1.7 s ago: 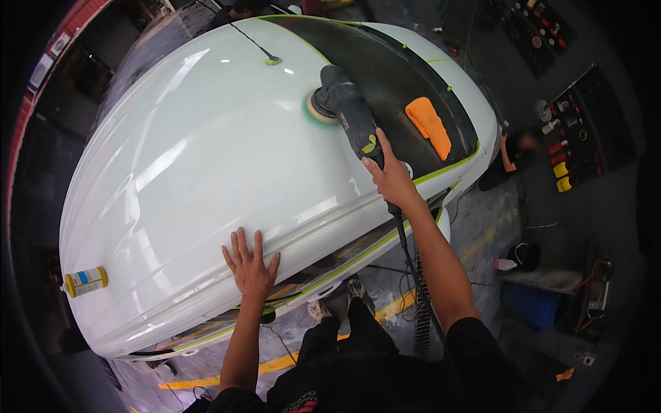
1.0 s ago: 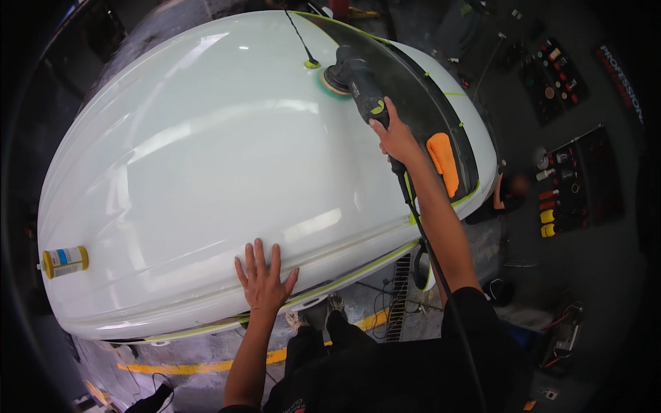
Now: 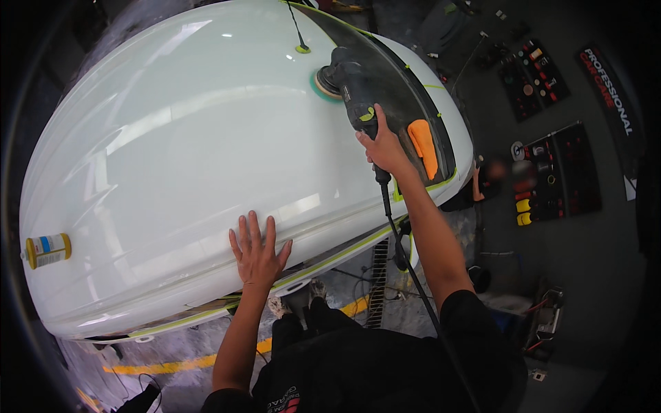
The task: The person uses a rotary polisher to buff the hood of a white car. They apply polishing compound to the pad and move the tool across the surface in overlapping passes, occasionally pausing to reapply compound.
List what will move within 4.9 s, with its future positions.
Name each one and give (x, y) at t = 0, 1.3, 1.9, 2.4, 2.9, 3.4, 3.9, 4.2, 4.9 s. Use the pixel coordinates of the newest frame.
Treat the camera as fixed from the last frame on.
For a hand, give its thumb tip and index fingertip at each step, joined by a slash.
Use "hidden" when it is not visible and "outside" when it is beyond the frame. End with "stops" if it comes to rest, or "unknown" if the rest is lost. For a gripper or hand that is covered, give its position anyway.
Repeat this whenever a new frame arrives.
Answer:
dark gray rotary polisher: (355, 93) (330, 140) (299, 190) (391, 196) (293, 245) (301, 259) (393, 222) (387, 219) (393, 126)
left hand: (285, 242)/(269, 219) (239, 225)/(222, 206) (308, 133)/(298, 125) (396, 157)/(393, 152) (283, 183)/(289, 174) (288, 206)/(292, 192) (406, 175)/(400, 171) (393, 172)/(391, 168) (292, 156)/(278, 131)
right hand: (356, 136)/(378, 107) (329, 190)/(354, 159) (325, 243)/(331, 207) (405, 239)/(407, 223) (313, 301)/(326, 263) (314, 321)/(331, 284) (399, 269)/(412, 247) (391, 270)/(407, 246) (405, 166)/(415, 154)

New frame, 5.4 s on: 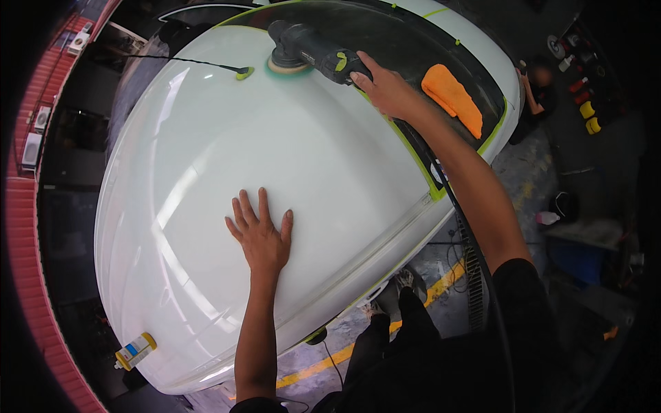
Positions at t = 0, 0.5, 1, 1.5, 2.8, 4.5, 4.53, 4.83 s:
dark gray rotary polisher: (319, 53) (308, 47) (384, 86) (407, 121) (337, 52) (370, 69) (373, 76) (346, 59)
right hand: (355, 78)/(365, 58) (339, 62)/(350, 41) (422, 128)/(431, 101) (447, 173)/(454, 144) (372, 78)/(383, 56) (411, 103)/(417, 83) (416, 111)/(422, 90) (383, 88)/(395, 63)

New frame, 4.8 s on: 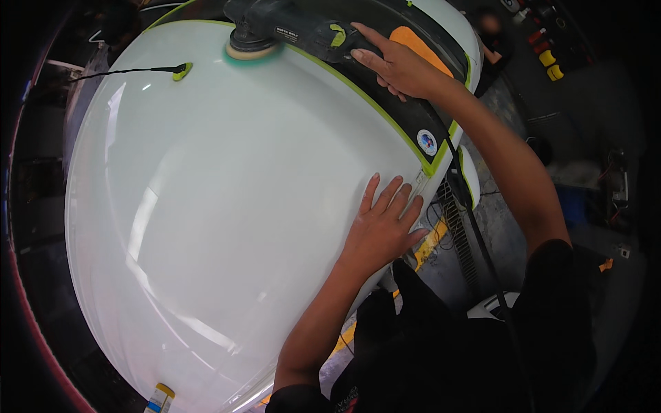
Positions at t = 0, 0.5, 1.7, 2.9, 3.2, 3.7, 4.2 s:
dark gray rotary polisher: (301, 29) (401, 105) (439, 222) (387, 300) (353, 340) (426, 220) (342, 339)
left hand: (421, 232)/(417, 202) (408, 220)/(401, 211) (435, 169)/(428, 137) (378, 250)/(360, 217) (323, 311)/(304, 291) (434, 186)/(422, 171) (330, 332)/(317, 332)
right hand: (352, 57)/(358, 27) (459, 166)/(459, 128) (442, 308)/(453, 250) (414, 359)/(425, 309) (403, 369)/(397, 329) (471, 279)/(477, 234) (410, 361)/(412, 321)

